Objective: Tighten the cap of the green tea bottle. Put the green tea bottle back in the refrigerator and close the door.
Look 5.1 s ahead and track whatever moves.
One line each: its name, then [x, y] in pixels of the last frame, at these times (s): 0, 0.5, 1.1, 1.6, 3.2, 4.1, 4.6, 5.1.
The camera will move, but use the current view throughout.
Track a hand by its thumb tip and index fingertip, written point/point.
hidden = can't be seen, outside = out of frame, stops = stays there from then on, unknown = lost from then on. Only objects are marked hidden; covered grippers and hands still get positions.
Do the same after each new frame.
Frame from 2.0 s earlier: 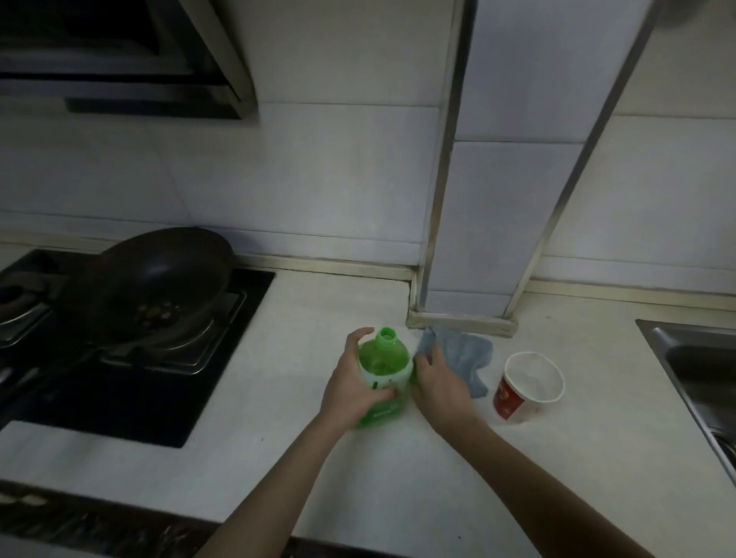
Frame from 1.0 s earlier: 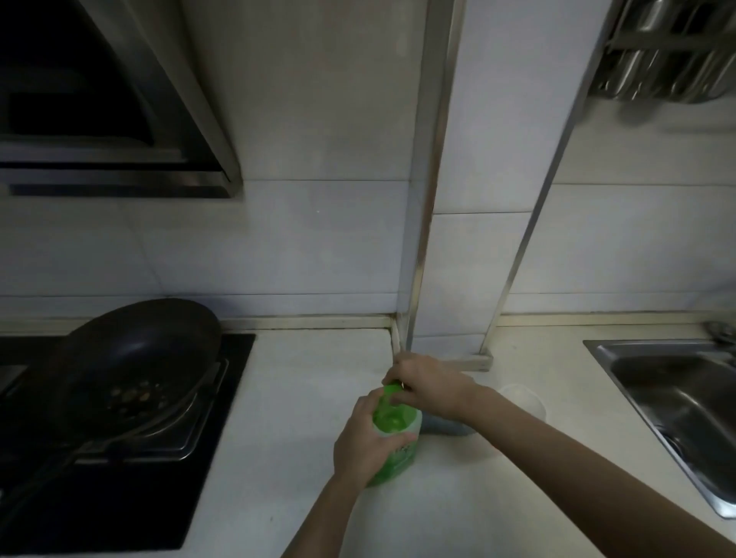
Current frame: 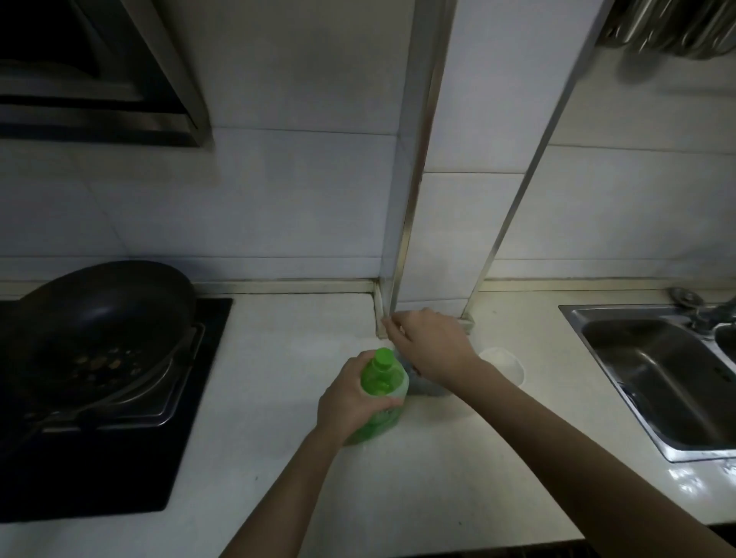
green tea bottle: [381, 398] [379, 400] [383, 400] [384, 402] [353, 322] hidden hidden hidden
green bottle cap: [384, 358] [378, 358] [381, 359] [382, 360] [336, 262] hidden hidden hidden
left hand: [406, 399]/[382, 353] [406, 397]/[380, 356] [409, 398]/[384, 368] [408, 399]/[382, 368] [381, 326]/[325, 292] unknown
right hand: [384, 317]/[399, 331] [391, 372]/[392, 359] [380, 363]/[402, 361] [377, 356]/[409, 365] [405, 356]/[401, 363] outside unknown

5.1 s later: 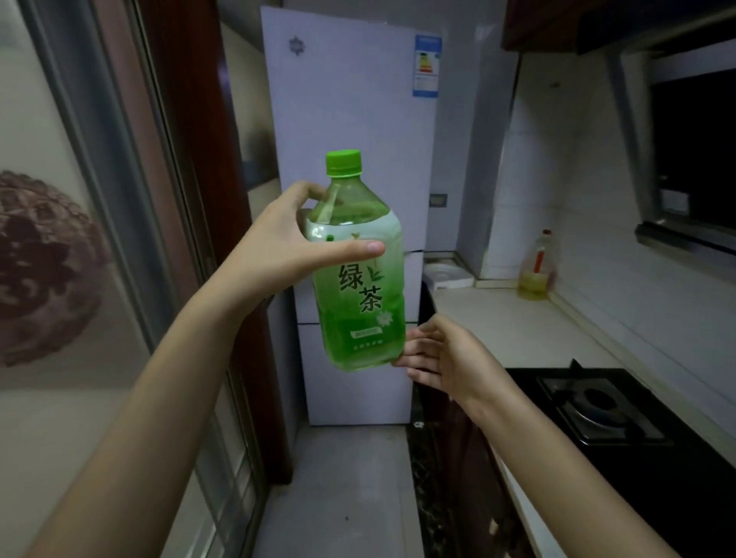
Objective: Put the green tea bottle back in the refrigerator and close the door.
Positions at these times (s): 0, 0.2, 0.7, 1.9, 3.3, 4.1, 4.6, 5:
green tea bottle: [358, 272] [330, 236] [315, 192] [288, 179] [331, 191] [402, 198] [433, 200] [404, 202]
green bottle cap: [344, 162] [312, 142] [300, 125] [277, 137] [323, 142] [398, 143] [437, 142] [406, 147]
white upper refrigerator door: [354, 132] [354, 132] [354, 132] [354, 152] [368, 150] [395, 142] [434, 140] [460, 179]
left hand: [379, 249]/[351, 208] [346, 210]/[311, 182] [326, 160]/[306, 150] [290, 156]/[283, 155] [340, 171]/[330, 158] [419, 172]/[403, 172] [451, 173]/[426, 153] [416, 172]/[394, 164]
right hand: [418, 332]/[399, 338] [384, 287]/[370, 291] [355, 236]/[340, 235] [314, 208]/[306, 207] [357, 218]/[349, 223] [430, 230]/[423, 234] [460, 237]/[449, 240] [434, 230]/[420, 242]

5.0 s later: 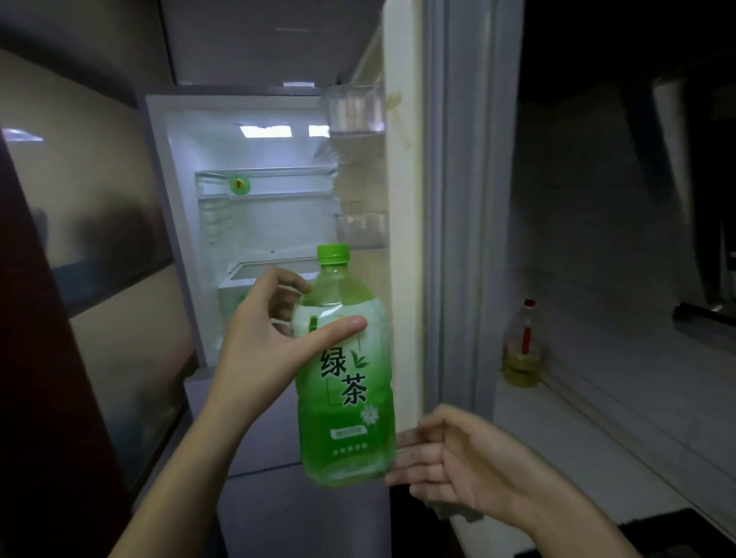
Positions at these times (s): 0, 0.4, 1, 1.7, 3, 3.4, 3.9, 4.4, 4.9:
green tea bottle: [343, 374] [233, 321] [173, 293] [232, 244] [246, 250] stops
green bottle cap: [333, 253] [210, 233] [141, 233] [221, 206] [238, 213] stops
left hand: [361, 325]/[312, 293] [240, 283]/[204, 263] [163, 269]/[146, 252] [234, 232]/[219, 214] [249, 245]/[230, 232] [249, 243]/[237, 227] [246, 242]/[233, 231] [243, 257]/[233, 244] [234, 299]/[222, 276]
right hand: [416, 426]/[387, 443] [290, 369]/[274, 379] [222, 329]/[211, 332] [259, 270]/[253, 270] [253, 268]/[255, 253] [250, 268]/[257, 251] [258, 266]/[268, 253] [264, 273]/[273, 256] [261, 306]/[267, 277]

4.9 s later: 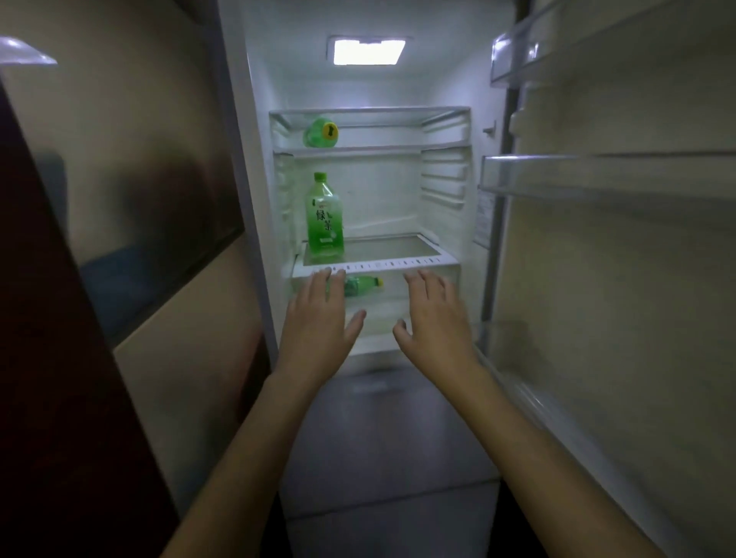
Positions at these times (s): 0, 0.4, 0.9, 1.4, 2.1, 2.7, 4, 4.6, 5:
white upper refrigerator door: [615, 247] [615, 247] [615, 247] [615, 247] [529, 179] [427, 182] [392, 163] stops
left hand: [361, 312]/[337, 274] [385, 361]/[358, 320] [693, 464]/[588, 365] unknown
right hand: [404, 325]/[410, 276] [463, 381]/[466, 309] outside unknown

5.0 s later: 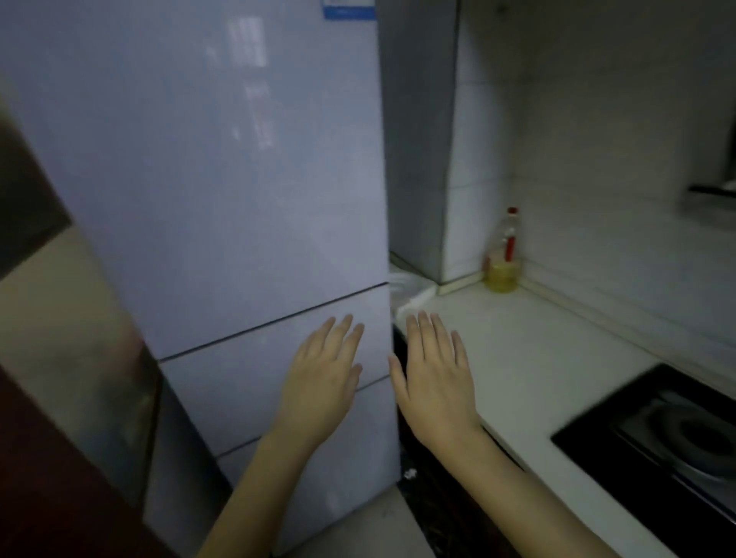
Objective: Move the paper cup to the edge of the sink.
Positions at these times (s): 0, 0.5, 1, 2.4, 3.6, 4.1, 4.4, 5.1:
left hand: [358, 366]/[356, 331] outside unknown
right hand: [396, 354]/[416, 325] outside unknown

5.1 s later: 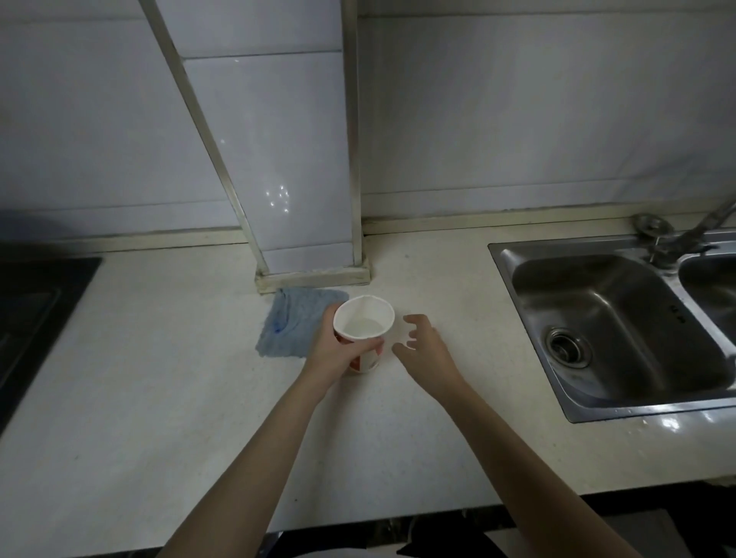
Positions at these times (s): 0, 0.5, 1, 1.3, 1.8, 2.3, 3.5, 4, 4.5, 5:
red and white paper cup: [363, 331] [364, 333] [370, 318] [381, 298] [470, 291] outside outside outside outside outside
left hand: [385, 338]/[354, 302] [389, 348]/[356, 306] [395, 328]/[366, 282] [407, 315]/[384, 263] [496, 329]/[493, 246] outside outside outside outside outside
right hand: [393, 342]/[408, 313] [400, 364]/[412, 336] [409, 347]/[403, 342] [404, 319]/[396, 323] [483, 321]/[479, 326] outside outside outside outside outside

